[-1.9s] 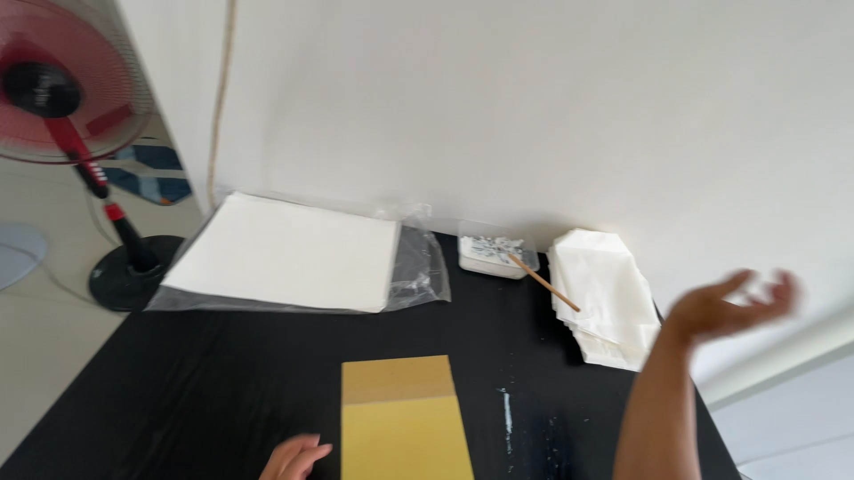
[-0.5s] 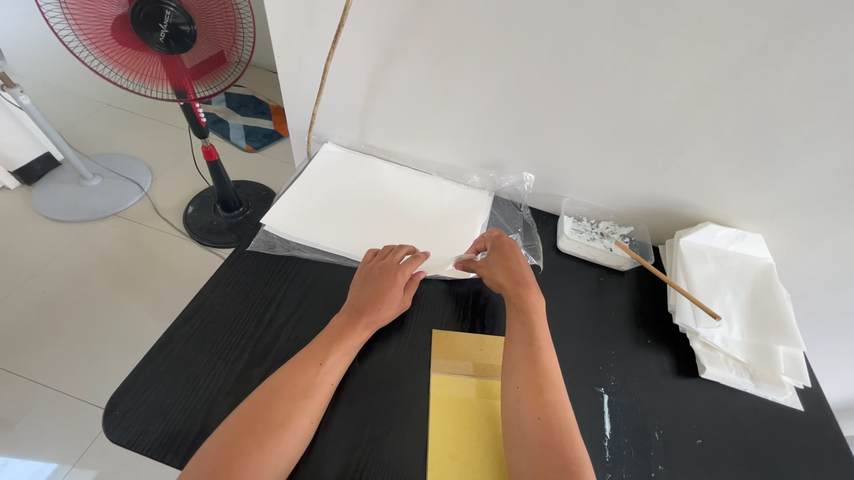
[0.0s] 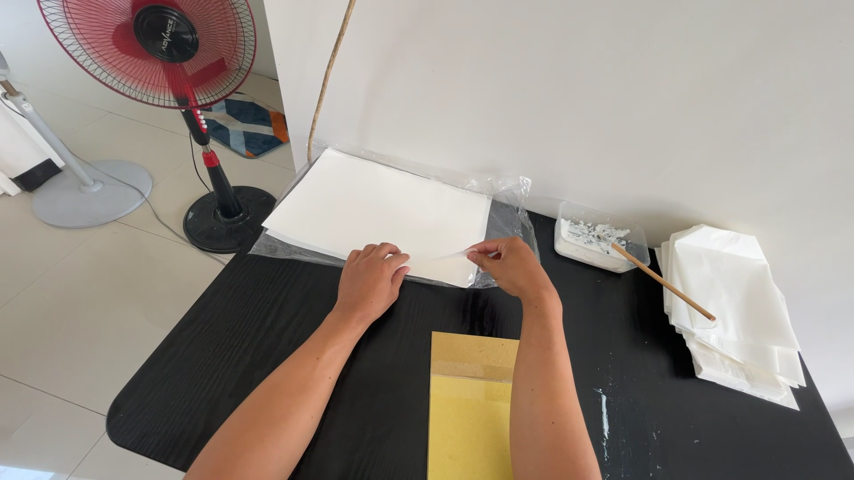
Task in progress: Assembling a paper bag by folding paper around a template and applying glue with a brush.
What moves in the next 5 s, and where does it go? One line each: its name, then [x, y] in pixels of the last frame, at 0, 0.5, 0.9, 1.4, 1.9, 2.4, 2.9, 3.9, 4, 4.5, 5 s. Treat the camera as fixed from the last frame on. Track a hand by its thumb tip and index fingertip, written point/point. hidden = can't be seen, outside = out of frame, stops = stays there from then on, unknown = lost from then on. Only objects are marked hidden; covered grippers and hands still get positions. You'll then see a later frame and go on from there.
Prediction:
white paper sheet: [378, 209] [374, 210] [373, 443] outside outside outside outside outside outside stops
yellow cardboard template: [472, 407] [472, 407] [472, 407] [472, 407] [503, 446] [501, 443] [511, 404] [452, 399] [446, 398] stops
left hand: [402, 270]/[405, 261] [398, 268]/[396, 271] [378, 428]/[378, 411] [333, 472]/[335, 399] [284, 474]/[311, 391] [278, 441]/[302, 387] [375, 435]/[384, 386] [370, 411]/[361, 360] [370, 401]/[362, 357] [390, 460]/[378, 377] [383, 476]/[387, 397]
right hand: [470, 257]/[471, 254] [468, 254]/[474, 247] [585, 238]/[579, 215] [538, 473]/[533, 423] outside outside outside/[570, 468] outside outside outside/[499, 463] outside/[506, 457]

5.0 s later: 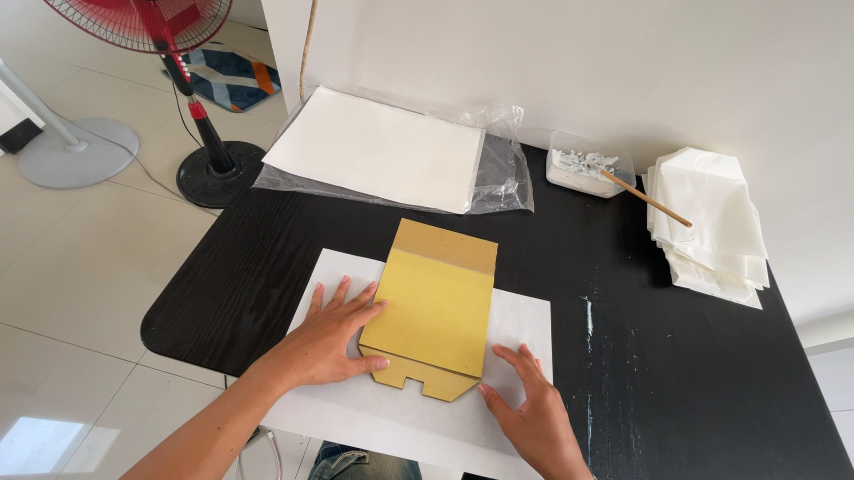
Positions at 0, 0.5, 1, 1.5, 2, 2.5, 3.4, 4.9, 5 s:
white paper sheet: [411, 367] [411, 367] [411, 367] [411, 367] [411, 367] [411, 367] [422, 363] [453, 378] [454, 377]
yellow cardboard template: [434, 307] [429, 312] [423, 307] [436, 292] [439, 290] [432, 289] [444, 282] stops
left hand: [385, 364]/[385, 303] [390, 372]/[372, 281] [389, 376]/[372, 292] [388, 377]/[381, 290] [400, 354]/[383, 289] [399, 357]/[382, 298] [394, 341]/[375, 280] [423, 302]/[403, 263] [424, 326]/[394, 277]
right hand: [483, 390]/[493, 348] [488, 381]/[494, 331] [521, 280]/[527, 261] [461, 394]/[496, 345] [475, 371]/[498, 320] [473, 371]/[493, 320] [456, 376]/[487, 332] [447, 406]/[459, 358] [450, 408]/[455, 368]

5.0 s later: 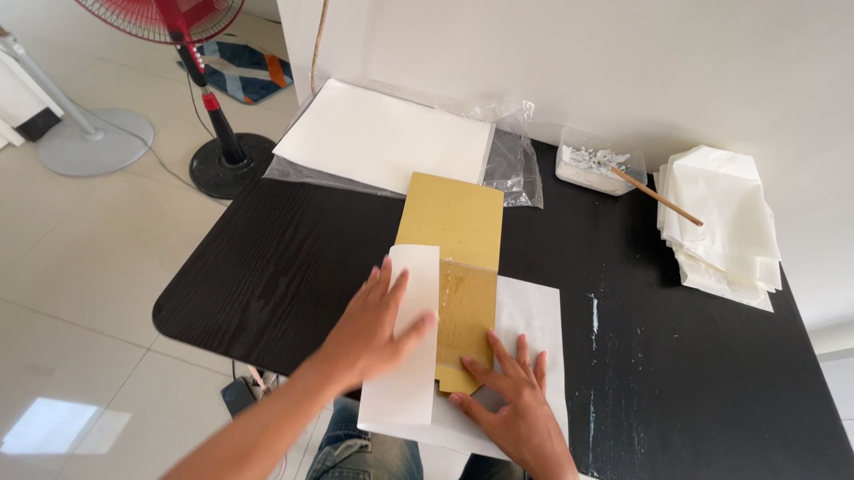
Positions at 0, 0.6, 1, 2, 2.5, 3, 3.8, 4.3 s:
left hand: [432, 318]/[403, 270] [430, 462]/[404, 331] [414, 348]/[396, 283] [430, 354]/[420, 279] [425, 367]/[421, 281] [425, 363]/[421, 279] [429, 382]/[423, 279] [427, 393]/[427, 287]
right hand: [455, 401]/[462, 362] [481, 391]/[469, 377] [460, 410]/[464, 382] [461, 396]/[466, 365] [459, 406]/[462, 376] [466, 398]/[460, 376] [457, 414]/[450, 379] [445, 309]/[457, 317]

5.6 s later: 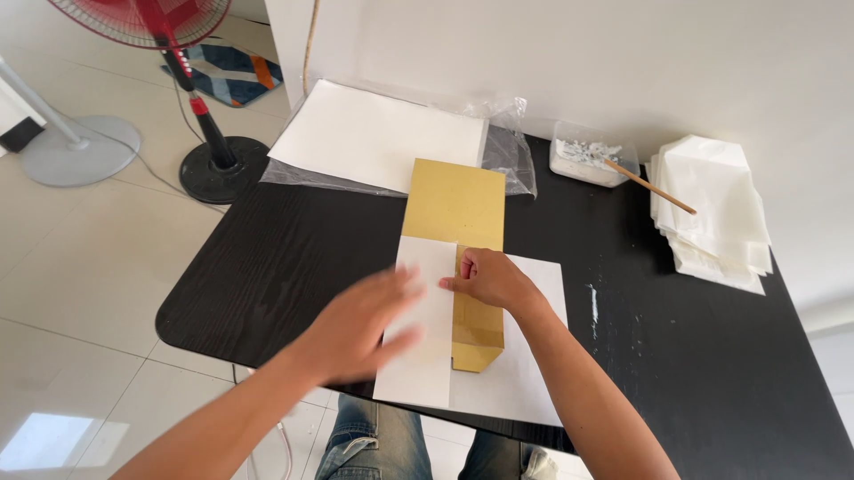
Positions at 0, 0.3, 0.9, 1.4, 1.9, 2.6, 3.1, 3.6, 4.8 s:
white paper sheet: [470, 333] [473, 334] [471, 340] [473, 338] [473, 341] [470, 343] [474, 344] [474, 342] [452, 337]
yellow cardboard template: [458, 247] [480, 222] stops
left hand: [415, 336]/[422, 298] [443, 309]/[431, 252] [446, 320]/[438, 257] [431, 396]/[437, 332] outside/[440, 450] [451, 314]/[447, 263] [455, 325]/[450, 262] [456, 319]/[446, 262] [466, 333]/[466, 280]
right hand: [445, 286]/[464, 283] [464, 285]/[475, 274] [465, 287]/[468, 268] [469, 288]/[453, 272] [466, 291]/[451, 272] [496, 285]/[521, 256] [527, 289]/[543, 271] [549, 302]/[570, 327] [473, 308]/[465, 307]

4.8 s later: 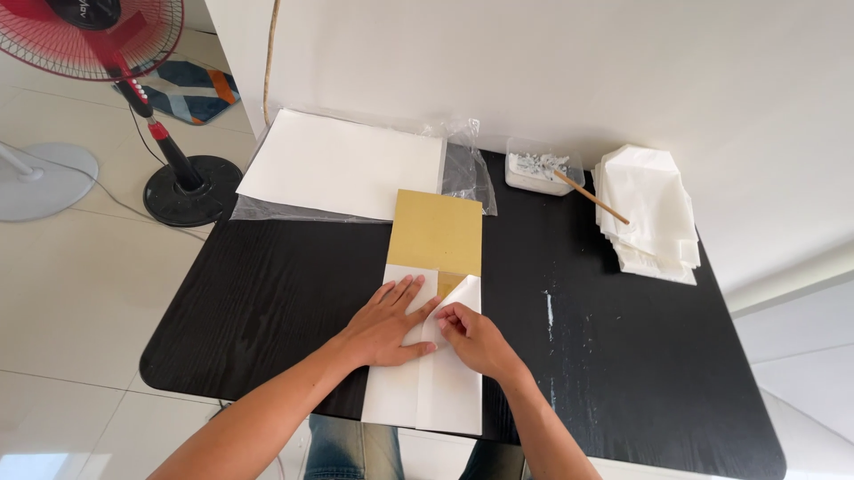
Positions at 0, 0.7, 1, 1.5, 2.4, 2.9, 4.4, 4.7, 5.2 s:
white paper sheet: [427, 349] [427, 348] [427, 349] [426, 349] [425, 342] [424, 341] [439, 353] [444, 355] [447, 356]
left hand: [438, 349]/[436, 298] [436, 352]/[430, 290] [433, 339]/[428, 288] [428, 337]/[431, 279] [430, 321]/[430, 278] [428, 322]/[430, 280] [459, 342]/[443, 275] stops
right hand: [443, 324]/[437, 322] [462, 312]/[457, 294] [470, 346]/[467, 323] [473, 422]/[469, 387] [420, 413]/[412, 358] [409, 470]/[389, 405] [474, 403]/[539, 363] [539, 406]/[564, 379] [579, 399]/[599, 381]

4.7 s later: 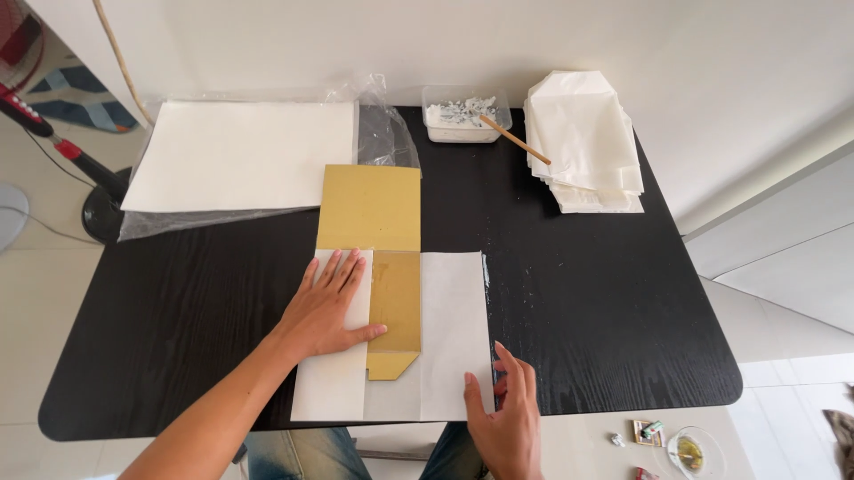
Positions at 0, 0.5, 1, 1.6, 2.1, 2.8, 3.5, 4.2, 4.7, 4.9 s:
wooden glue brush: [515, 140] [515, 140] [515, 140] [515, 140] [515, 140] [515, 140] [525, 107] [504, 114] stops
left hand: [384, 328]/[362, 258] [386, 329]/[365, 258] [388, 328]/[368, 257] [389, 328]/[367, 255] [389, 329]/[366, 256] [450, 308]/[462, 280] [447, 297]/[464, 265] stops
right hand: [470, 379]/[497, 345] [511, 364]/[533, 341] [542, 352]/[563, 335] [540, 351]/[561, 332] [540, 347]/[559, 331] [546, 243]/[569, 227] [530, 103]/[523, 100] [510, 110]/[502, 108] stops

